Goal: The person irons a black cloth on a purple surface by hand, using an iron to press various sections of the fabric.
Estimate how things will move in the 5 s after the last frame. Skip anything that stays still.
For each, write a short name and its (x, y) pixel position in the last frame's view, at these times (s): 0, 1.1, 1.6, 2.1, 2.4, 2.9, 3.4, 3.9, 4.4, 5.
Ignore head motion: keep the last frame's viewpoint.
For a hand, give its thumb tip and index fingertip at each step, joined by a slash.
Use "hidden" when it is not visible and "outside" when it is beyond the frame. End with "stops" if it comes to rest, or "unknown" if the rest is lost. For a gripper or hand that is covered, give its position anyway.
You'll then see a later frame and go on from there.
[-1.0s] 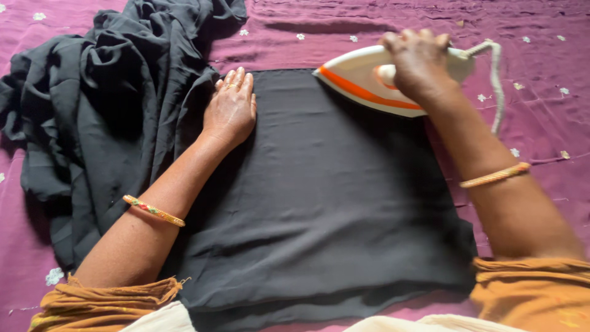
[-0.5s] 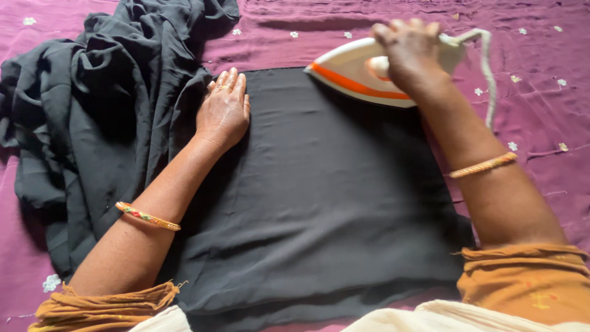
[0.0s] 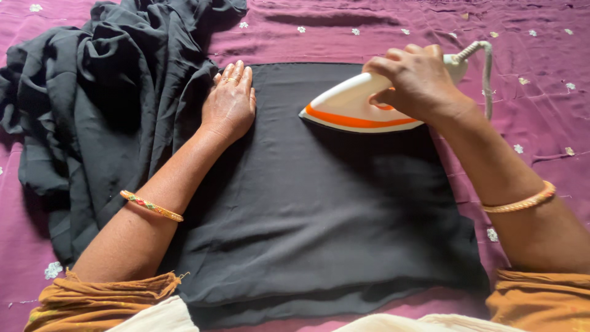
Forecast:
white and orange electric iron: (383, 98) (308, 95) (310, 166) (301, 98) (324, 162) (338, 99) (404, 68) (364, 55) (400, 61) (398, 64)
right hand: (373, 107)/(371, 74) (291, 65)/(306, 48) (301, 129)/(318, 120) (283, 67)/(299, 48) (303, 123)/(320, 105) (332, 88)/(315, 45) (387, 66)/(385, 39) (349, 52)/(341, 29) (389, 50)/(385, 30) (385, 56)/(381, 36)

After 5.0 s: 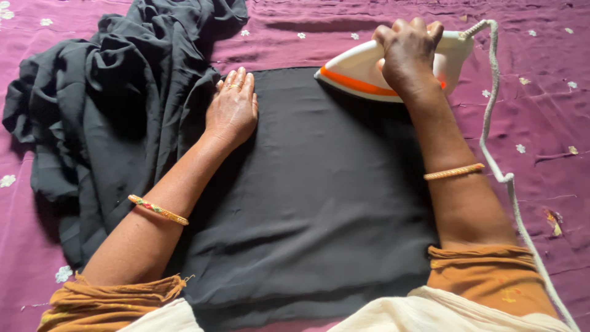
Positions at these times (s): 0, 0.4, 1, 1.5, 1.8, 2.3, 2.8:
white and orange electric iron: (396, 66) (389, 122) (339, 96) (316, 118) (311, 116) (329, 165) (316, 114)
left hand: (254, 97)/(247, 73) (254, 96)/(246, 72) (254, 96)/(247, 73) (253, 95)/(244, 72) (253, 83)/(248, 66) (255, 93)/(254, 84) (248, 96)/(253, 79)
right hand: (383, 59)/(379, 39) (388, 122)/(369, 83) (323, 70)/(308, 36) (302, 88)/(320, 77) (299, 80)/(317, 68) (312, 135)/(331, 115) (302, 88)/(306, 70)

